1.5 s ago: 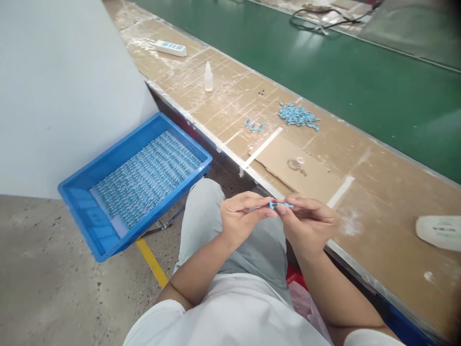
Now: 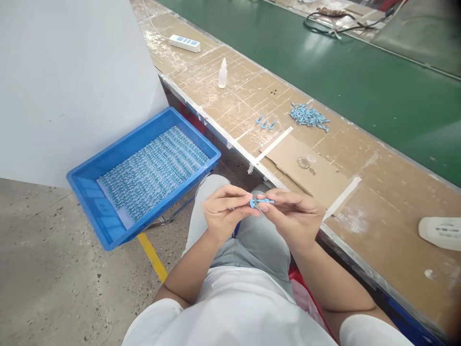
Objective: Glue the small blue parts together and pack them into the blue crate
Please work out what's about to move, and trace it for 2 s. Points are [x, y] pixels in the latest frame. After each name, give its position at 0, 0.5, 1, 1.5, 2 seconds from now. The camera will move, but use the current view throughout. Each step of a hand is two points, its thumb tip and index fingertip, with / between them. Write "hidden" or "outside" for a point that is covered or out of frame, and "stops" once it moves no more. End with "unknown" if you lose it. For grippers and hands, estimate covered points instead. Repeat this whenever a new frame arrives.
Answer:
small blue assembled piece: [259, 203] [274, 197] [288, 198] [286, 199] [279, 196]
left hand: [259, 213]/[250, 198] [266, 205]/[269, 190] [275, 210]/[283, 193] [276, 206]/[285, 194] [270, 203]/[279, 196]
right hand: [260, 207]/[268, 200] [273, 203]/[285, 199] [284, 199]/[296, 197] [284, 201]/[300, 194] [274, 197]/[287, 184]

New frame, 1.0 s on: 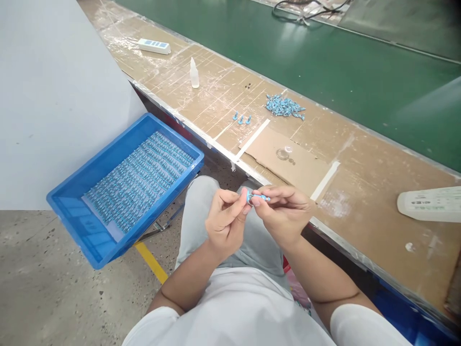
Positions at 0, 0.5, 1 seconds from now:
small blue assembled piece: [255, 197] [253, 198] [246, 196]
right hand: [252, 198]/[262, 194] [252, 200]/[265, 192] [240, 198]/[251, 183]

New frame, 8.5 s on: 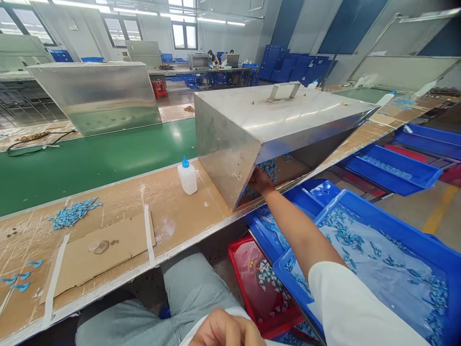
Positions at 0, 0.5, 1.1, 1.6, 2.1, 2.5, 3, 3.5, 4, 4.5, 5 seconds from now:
small blue rounded part: hidden hidden hidden [216, 216] [185, 233] [154, 255] [108, 277] [62, 299] [52, 312] [53, 314] [65, 307]
small blue rounded part: hidden hidden hidden [220, 224] [188, 244] [156, 272] [99, 324] [78, 329] [61, 334] [60, 333] hidden
thin blue stem part: hidden hidden hidden hidden hidden hidden hidden hidden [100, 206] [108, 216] [115, 231]
left hand: outside outside [226, 283]/[223, 280] [201, 218]/[209, 205] [178, 228]/[184, 217] [146, 252]/[155, 231] [90, 296]/[97, 281] [53, 303]/[61, 292] [56, 315]/[42, 312] [54, 316]/[43, 315] [67, 308]/[57, 308]

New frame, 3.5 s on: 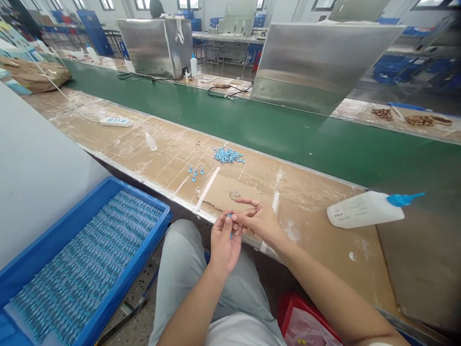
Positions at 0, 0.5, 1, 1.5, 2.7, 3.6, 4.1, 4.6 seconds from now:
small blue rounded part: [229, 217] [209, 211] [208, 212] [214, 215] [224, 218] [228, 213] [230, 219] [230, 220]
small blue rounded part: [225, 244] [209, 229] [208, 228] hidden [220, 237] hidden hidden hidden
thin blue stem part: hidden [242, 160] [248, 173] [248, 190] [240, 190] [245, 194] [238, 217] [238, 217]
left hand: [229, 217]/[230, 212] [209, 214]/[206, 206] [207, 214]/[206, 208] [215, 218]/[211, 211] [222, 220]/[221, 214] [226, 215]/[226, 210] [230, 221]/[228, 214] [229, 222]/[229, 215]
right hand: [235, 213]/[235, 204] [242, 161]/[244, 161] [248, 175]/[250, 173] [247, 192]/[247, 191] [241, 192]/[239, 188] [246, 197]/[246, 191] [241, 221]/[242, 212] [239, 222]/[242, 213]

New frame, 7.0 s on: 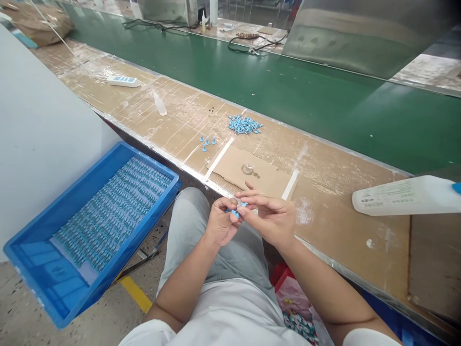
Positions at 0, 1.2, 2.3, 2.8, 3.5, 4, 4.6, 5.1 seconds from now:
small blue rounded part: [235, 214] [229, 231] [250, 211] [246, 215] [235, 205] [234, 209] [210, 175] [207, 149]
thin blue stem part: [242, 205] [238, 221] [262, 211] [257, 214] [247, 206] [247, 210] [217, 171] [209, 144]
left hand: [237, 216]/[232, 211] [227, 235]/[226, 227] [248, 226]/[248, 208] [245, 224]/[248, 212] [236, 216]/[234, 202] [235, 220]/[236, 207] [169, 198]/[181, 194] [164, 202]/[167, 200]
right hand: [240, 210]/[241, 206] [231, 225]/[235, 204] [252, 212]/[265, 206] [249, 215]/[257, 213] [239, 207]/[245, 206] [239, 209]/[245, 209] [213, 171]/[215, 166] [212, 149]/[211, 147]

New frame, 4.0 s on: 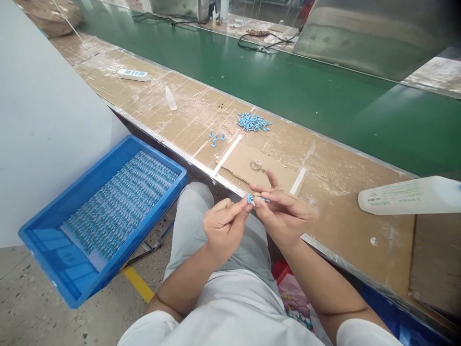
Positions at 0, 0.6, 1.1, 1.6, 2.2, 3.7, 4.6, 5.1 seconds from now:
small blue rounded part: [250, 199] [224, 168] [217, 145] [220, 147] stops
small blue rounded part: hidden hidden [183, 208] [184, 207] [195, 209] [228, 207] [230, 197] [221, 190]
thin blue stem part: [263, 200] [231, 164] [219, 140] stops
left hand: [249, 210]/[252, 197] [185, 188]/[196, 184] [177, 192]/[181, 190] [176, 193]/[181, 189] [188, 192]/[196, 192] [231, 206]/[228, 201] [231, 200]/[229, 195] [220, 190]/[221, 187]
right hand: [254, 200]/[262, 198] [228, 164]/[229, 160] [222, 145]/[221, 143] [222, 144]/[223, 137] [202, 216]/[198, 206] [238, 212]/[227, 207] [241, 208]/[230, 202] [270, 142]/[270, 137]

